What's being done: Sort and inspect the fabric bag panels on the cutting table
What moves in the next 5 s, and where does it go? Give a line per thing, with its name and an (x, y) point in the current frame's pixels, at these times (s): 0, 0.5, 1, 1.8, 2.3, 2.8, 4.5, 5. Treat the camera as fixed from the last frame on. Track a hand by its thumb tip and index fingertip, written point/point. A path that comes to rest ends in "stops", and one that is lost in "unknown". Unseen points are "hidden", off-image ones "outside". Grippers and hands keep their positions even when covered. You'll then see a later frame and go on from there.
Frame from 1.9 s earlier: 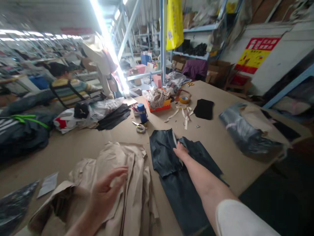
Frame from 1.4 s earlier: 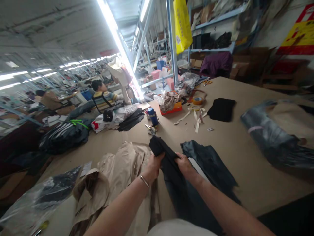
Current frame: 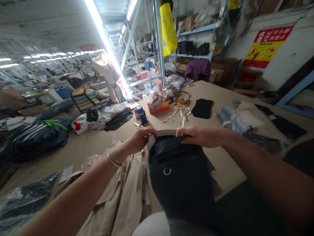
dark teal fabric bag panel: (179, 180) (211, 159) (223, 159) stops
dark teal fabric bag panel: (194, 157) (194, 157) (194, 157) (173, 175) (166, 169) (171, 162) (177, 182) (191, 180)
left hand: (159, 141)/(158, 140) (179, 140)/(177, 138) (179, 171)/(177, 172) (172, 169)/(172, 165) (173, 166)/(171, 163) (171, 168)/(171, 161) (163, 148)/(165, 148) (187, 146)/(178, 147)
right hand: (181, 143)/(177, 144) (229, 135)/(229, 132) (191, 169)/(190, 163) (174, 166)/(176, 152) (178, 173)/(171, 159) (178, 158)/(179, 148) (186, 159)/(188, 160) (192, 153)/(191, 158)

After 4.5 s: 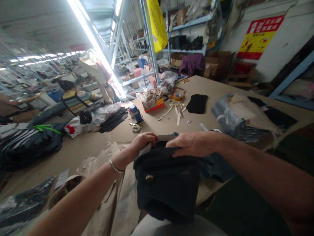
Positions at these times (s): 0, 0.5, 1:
dark teal fabric bag panel: (167, 180) (185, 174) (200, 150)
left hand: (152, 147)/(154, 147) (172, 143)/(165, 145) (148, 151)/(147, 149)
right hand: (174, 157)/(176, 158) (180, 150)/(180, 155) (193, 128)/(198, 132)

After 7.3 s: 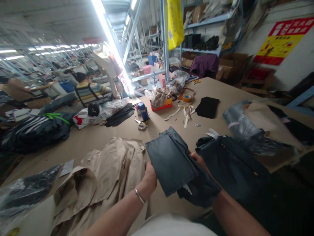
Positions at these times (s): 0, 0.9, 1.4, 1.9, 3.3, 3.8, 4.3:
dark teal fabric bag panel: (179, 167) (201, 167) (171, 178) (147, 200) outside (292, 229) (238, 161)
left hand: (161, 158)/(162, 157) (180, 145)/(176, 149) (156, 172)/(154, 171) (139, 182)/(136, 181) (204, 218)/(203, 213) unknown

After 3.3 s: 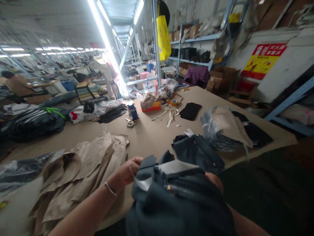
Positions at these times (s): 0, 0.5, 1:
dark teal fabric bag panel: (177, 200) (187, 172) (196, 150)

